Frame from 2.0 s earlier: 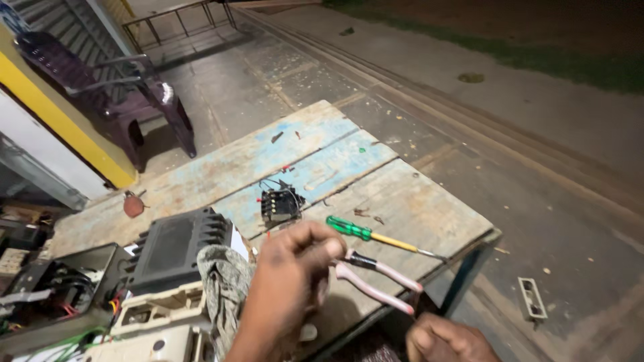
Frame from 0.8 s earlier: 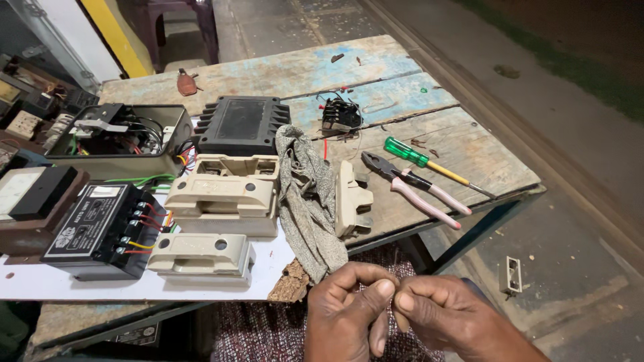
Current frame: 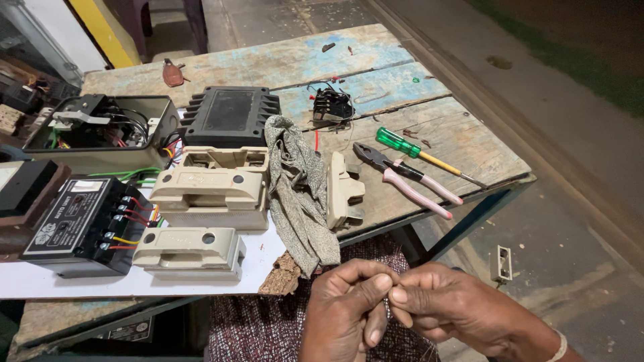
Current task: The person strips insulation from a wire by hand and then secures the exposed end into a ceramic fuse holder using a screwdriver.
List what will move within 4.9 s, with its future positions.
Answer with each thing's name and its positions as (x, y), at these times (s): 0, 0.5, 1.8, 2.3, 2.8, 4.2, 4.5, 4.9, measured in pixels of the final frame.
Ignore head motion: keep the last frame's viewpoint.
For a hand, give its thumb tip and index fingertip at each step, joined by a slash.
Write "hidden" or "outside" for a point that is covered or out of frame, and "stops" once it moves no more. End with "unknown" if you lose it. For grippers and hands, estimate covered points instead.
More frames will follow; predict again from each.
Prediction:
thin bare copper wire strands: (390, 288) (387, 294) (351, 289) (347, 305) (342, 290) (395, 290) (389, 295) (401, 285)
left hand: (386, 276)/(391, 278) (382, 275)/(387, 282) (327, 254)/(331, 257) (319, 255)/(326, 258) (307, 253)/(309, 254) (361, 307)/(384, 259) (368, 311)/(382, 315) (377, 294)/(383, 309)
right hand: (395, 288)/(407, 319) (392, 295)/(405, 325) (372, 308)/(351, 312) (359, 323)/(371, 357) (371, 317)/(367, 349) (395, 290)/(400, 321) (398, 298)/(406, 327) (440, 257)/(396, 290)

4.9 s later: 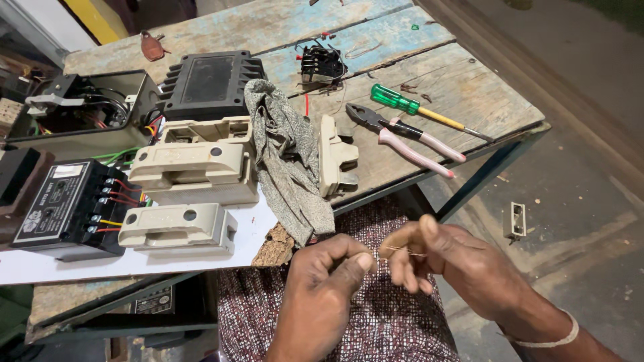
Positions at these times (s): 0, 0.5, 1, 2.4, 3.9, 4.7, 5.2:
thin bare copper wire strands: (392, 249) (392, 246) (385, 255) (384, 265) (381, 258) (384, 258) (379, 254)
left hand: (367, 259)/(373, 274) (368, 256)/(374, 275) (372, 266)/(379, 282) (368, 275)/(376, 282) (364, 266)/(366, 269) (368, 266)/(374, 272) (363, 260)/(367, 264)
right hand: (431, 218)/(388, 255) (390, 295)/(395, 216) (396, 270)/(394, 241) (417, 284)/(418, 238) (390, 282)/(409, 249) (398, 260)/(392, 255) (384, 268)/(406, 226)

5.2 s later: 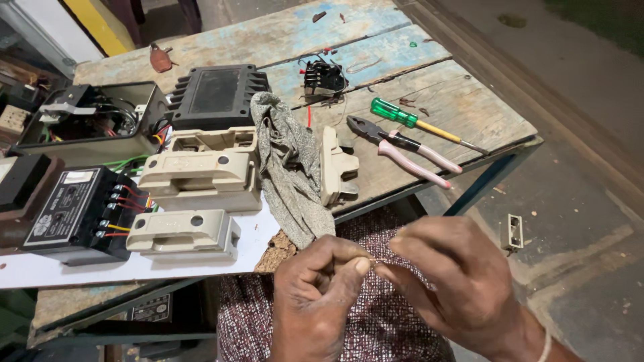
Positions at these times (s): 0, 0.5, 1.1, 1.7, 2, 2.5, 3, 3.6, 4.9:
thin bare copper wire strands: (378, 260) (396, 267) (397, 274) (386, 268) (397, 247) (405, 256) (403, 252) (368, 250) (370, 266)
left hand: (364, 266)/(367, 270) (379, 268)/(385, 278) (373, 258)/(371, 279) (345, 259)/(362, 260) (349, 258)/(357, 269) (342, 285)/(369, 289) (332, 277)/(356, 278) (316, 274)/(338, 269) (317, 259)/(334, 263)
right hand: (383, 274)/(404, 233) (430, 249)/(424, 279) (423, 266)/(445, 309) (419, 269)/(426, 313) (435, 232)/(431, 268) (476, 197)/(426, 191) (432, 222)/(439, 273) (392, 244)/(378, 256) (405, 259)/(418, 295)

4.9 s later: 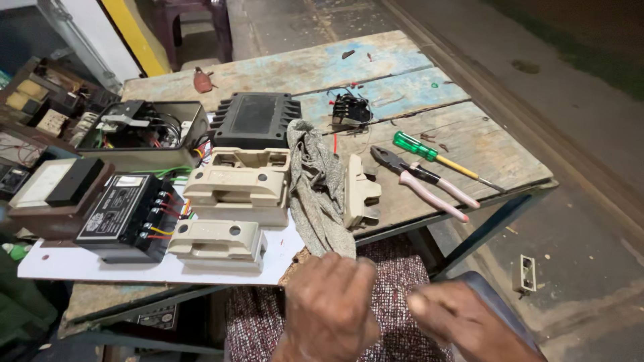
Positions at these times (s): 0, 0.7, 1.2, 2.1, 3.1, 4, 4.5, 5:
thin bare copper wire strands: (392, 287) (420, 247) (424, 262) (414, 276) (429, 289) (428, 254) (423, 261) (402, 268)
left hand: (344, 275)/(358, 280) (376, 267)/(382, 230) (396, 274)/(406, 280) (389, 284)/(399, 286) (407, 284)/(404, 283) (378, 290)/(390, 297) (369, 291)/(385, 291) (352, 256)/(360, 265)
right hand: (425, 283)/(436, 320) (460, 240)/(484, 283) (449, 260)/(463, 299) (430, 273)/(425, 298) (452, 275)/(458, 312) (474, 255)/(452, 272) (460, 248)/(454, 272) (436, 290)/(467, 320)

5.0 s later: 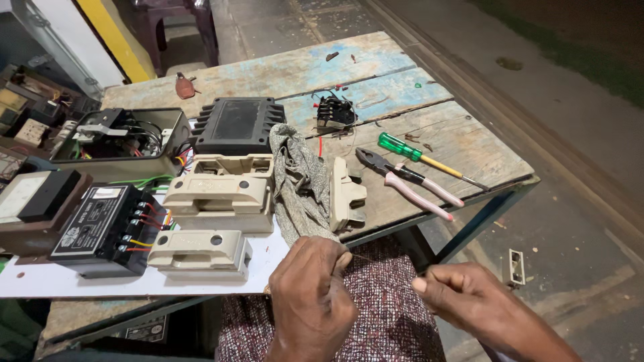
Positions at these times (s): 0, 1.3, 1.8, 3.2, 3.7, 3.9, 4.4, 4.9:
thin bare copper wire strands: (384, 267) (415, 282) (394, 264) (398, 275) (410, 273) (406, 264) (409, 274) (392, 266)
left hand: (334, 258)/(341, 267) (370, 289)/(368, 297) (354, 282)/(353, 268) (373, 293)/(372, 297) (346, 292)/(357, 294) (353, 279)/(353, 270) (383, 287)/(386, 294) (360, 289)/(374, 288)
right hand: (419, 287)/(451, 316) (457, 248)/(429, 205) (430, 256)/(422, 222) (406, 262)/(410, 211) (448, 238)/(439, 224) (441, 243)/(432, 226) (430, 260)/(414, 250) (405, 270)/(409, 294)

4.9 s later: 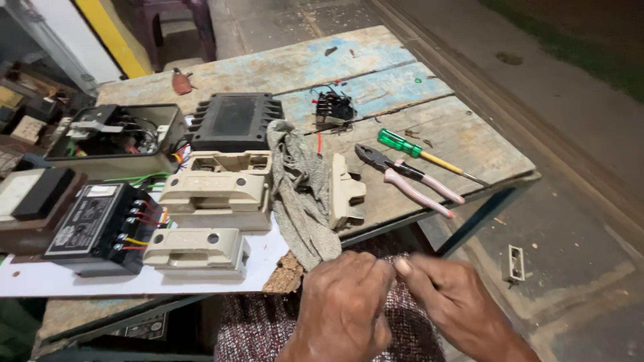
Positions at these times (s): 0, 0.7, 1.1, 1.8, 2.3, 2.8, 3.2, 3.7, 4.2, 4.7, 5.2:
thin bare copper wire strands: (395, 261) (410, 266) (405, 271) (417, 255) (399, 277) (412, 269) (406, 269) (411, 255) (418, 274) (410, 248) (405, 244)
left hand: (363, 284)/(378, 283) (372, 298)/(382, 294) (366, 291)/(379, 281) (380, 282)/(379, 283) (362, 279)/(376, 280) (363, 282)/(376, 285) (361, 272)/(371, 280) (372, 293)/(384, 288) (375, 282)/(388, 282) (357, 289)/(370, 293) (359, 288)/(371, 294)
right hand: (409, 265)/(412, 290) (446, 253)/(428, 275) (422, 258)/(427, 290) (475, 237)/(436, 232) (416, 280)/(411, 238) (433, 263)/(418, 232) (431, 260)/(420, 236) (431, 248)/(428, 203) (438, 245)/(428, 221) (447, 225)/(429, 183) (445, 237)/(425, 195)

